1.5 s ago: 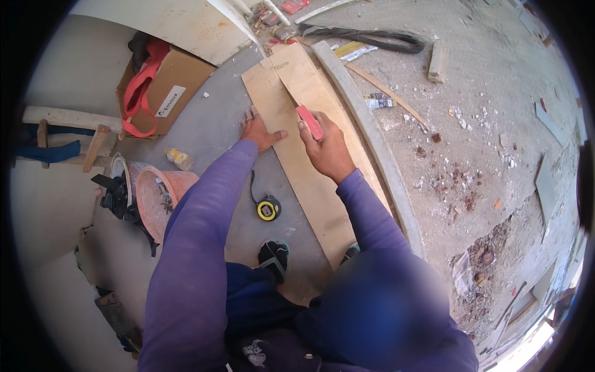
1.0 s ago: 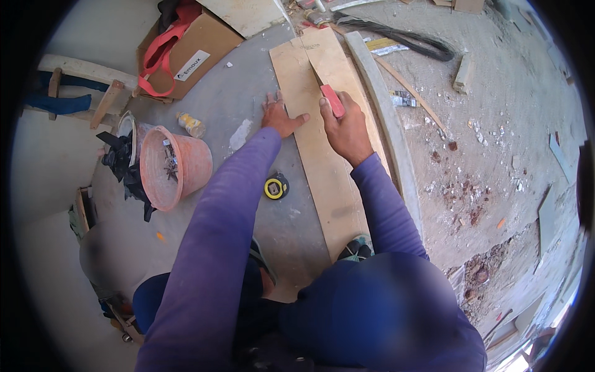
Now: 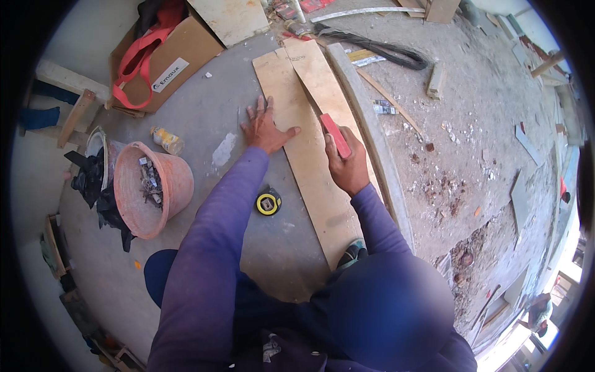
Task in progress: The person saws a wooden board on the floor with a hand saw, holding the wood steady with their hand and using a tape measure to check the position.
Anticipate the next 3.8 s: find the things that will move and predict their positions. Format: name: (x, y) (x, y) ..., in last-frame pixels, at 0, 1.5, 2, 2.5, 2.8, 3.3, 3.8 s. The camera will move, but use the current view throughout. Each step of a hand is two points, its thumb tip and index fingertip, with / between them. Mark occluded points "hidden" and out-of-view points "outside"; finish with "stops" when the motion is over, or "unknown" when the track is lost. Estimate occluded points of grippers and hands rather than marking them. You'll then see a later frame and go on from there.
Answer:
hand saw with red and green handle: (326, 120) (325, 115) (322, 119) (321, 119) (356, 210) (354, 205) (354, 204)
left hand: (296, 133)/(268, 99) (300, 132)/(270, 95) (296, 131)/(265, 95) (292, 132)/(264, 95) (284, 134)/(257, 98) unknown
right hand: (327, 139)/(330, 128) (327, 138)/(333, 132) (322, 137)/(328, 133) (322, 138)/(328, 131) (357, 231)/(363, 214) (354, 225)/(358, 209) (354, 225)/(358, 208)

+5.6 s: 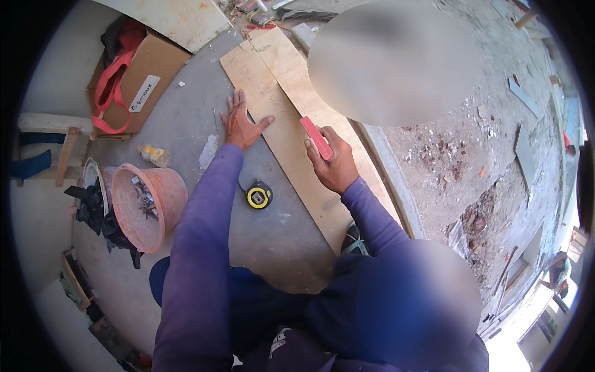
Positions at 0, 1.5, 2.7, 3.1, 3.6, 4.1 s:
hand saw with red and green handle: (306, 122) (321, 143) (331, 164) (321, 144) (325, 149) (332, 152)
right hand: (315, 153)/(321, 144) (330, 176)/(334, 162) (339, 194)/(343, 181) (329, 178)/(334, 166) (334, 180)/(337, 172) (341, 178)/(343, 172)

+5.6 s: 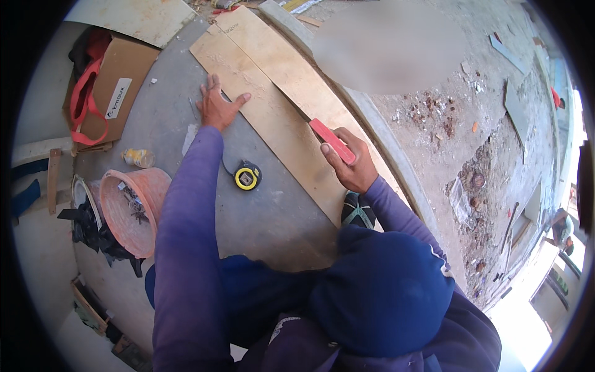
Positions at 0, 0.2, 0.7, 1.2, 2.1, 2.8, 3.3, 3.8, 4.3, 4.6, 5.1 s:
hand saw with red and green handle: (314, 124) (358, 183) (362, 186) (367, 192) (341, 159) (327, 148) stops
right hand: (329, 157)/(332, 148) (367, 202)/(364, 185) (368, 206)/(368, 191) (370, 210)/(370, 196) (350, 188)/(352, 176) (333, 183)/(337, 157) (333, 170)/(331, 155) (311, 115)/(321, 115) (326, 116)/(332, 114) (398, 206)/(406, 200) (385, 260)/(410, 255)

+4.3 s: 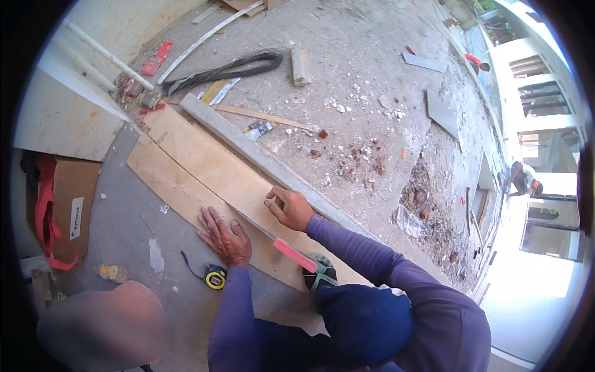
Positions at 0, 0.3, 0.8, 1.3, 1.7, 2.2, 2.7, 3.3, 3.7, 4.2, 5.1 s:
hand saw with red and green handle: (278, 243) (278, 243) (278, 243) (278, 243) (278, 243) (278, 243) (278, 243) (278, 243) (273, 248) (336, 277) (327, 275)
left hand: (233, 221)/(209, 207) (228, 216)/(207, 202) (218, 207)/(199, 195) (218, 204)/(200, 192) (218, 202)/(198, 191) (212, 204)/(194, 192) (217, 213)/(198, 201) (263, 253)/(221, 230) (267, 255)/(222, 234) stops
right hand: (269, 205)/(273, 201) (355, 254)/(361, 246) (361, 296)/(383, 283) (370, 295)/(382, 280) (380, 290)/(384, 281) (375, 289)/(388, 279) (378, 290)/(390, 281) (320, 276)/(321, 242) (283, 263)/(276, 236) (343, 285)/(336, 270) (336, 284)/(331, 270)

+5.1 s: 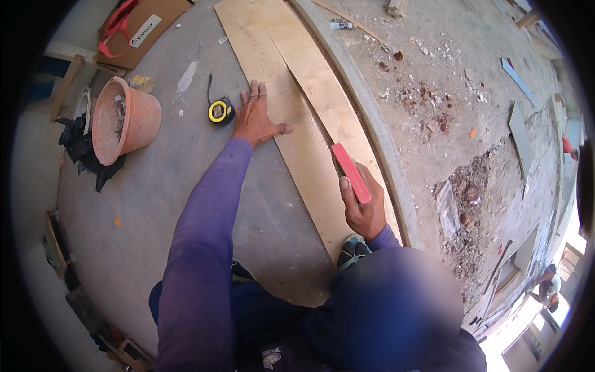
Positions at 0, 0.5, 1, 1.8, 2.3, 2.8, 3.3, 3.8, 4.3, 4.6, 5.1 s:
hand saw with red and green handle: (337, 148) (343, 157) (342, 165) (321, 107) (325, 111) (314, 105) (312, 106) (343, 180) (349, 196) (329, 117) (328, 120)
right hand: (341, 174)/(344, 153) (341, 180)/(345, 159) (345, 193)/(350, 172) (324, 142)/(330, 126) (328, 143)/(331, 132) (315, 127)/(321, 116) (311, 125)/(318, 118) (343, 202)/(349, 183) (352, 214)/(357, 194) (334, 150)/(339, 141) (334, 157)/(339, 146)

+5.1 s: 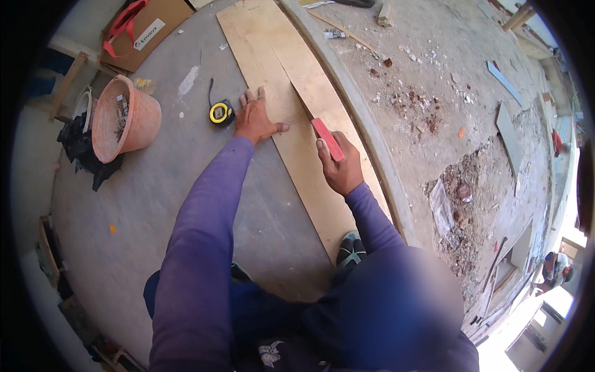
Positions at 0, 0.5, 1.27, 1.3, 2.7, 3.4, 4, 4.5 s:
hand saw with red and green handle: (316, 122) (322, 130) (354, 207) (355, 216) (326, 158) (366, 229) (366, 234) (369, 233)
right hand: (323, 156)/(327, 146) (326, 164)/(331, 152) (353, 225)/(357, 205) (356, 230)/(359, 211) (334, 189)/(341, 175) (365, 246)/(369, 228) (367, 253)/(372, 234) (365, 252)/(370, 234)

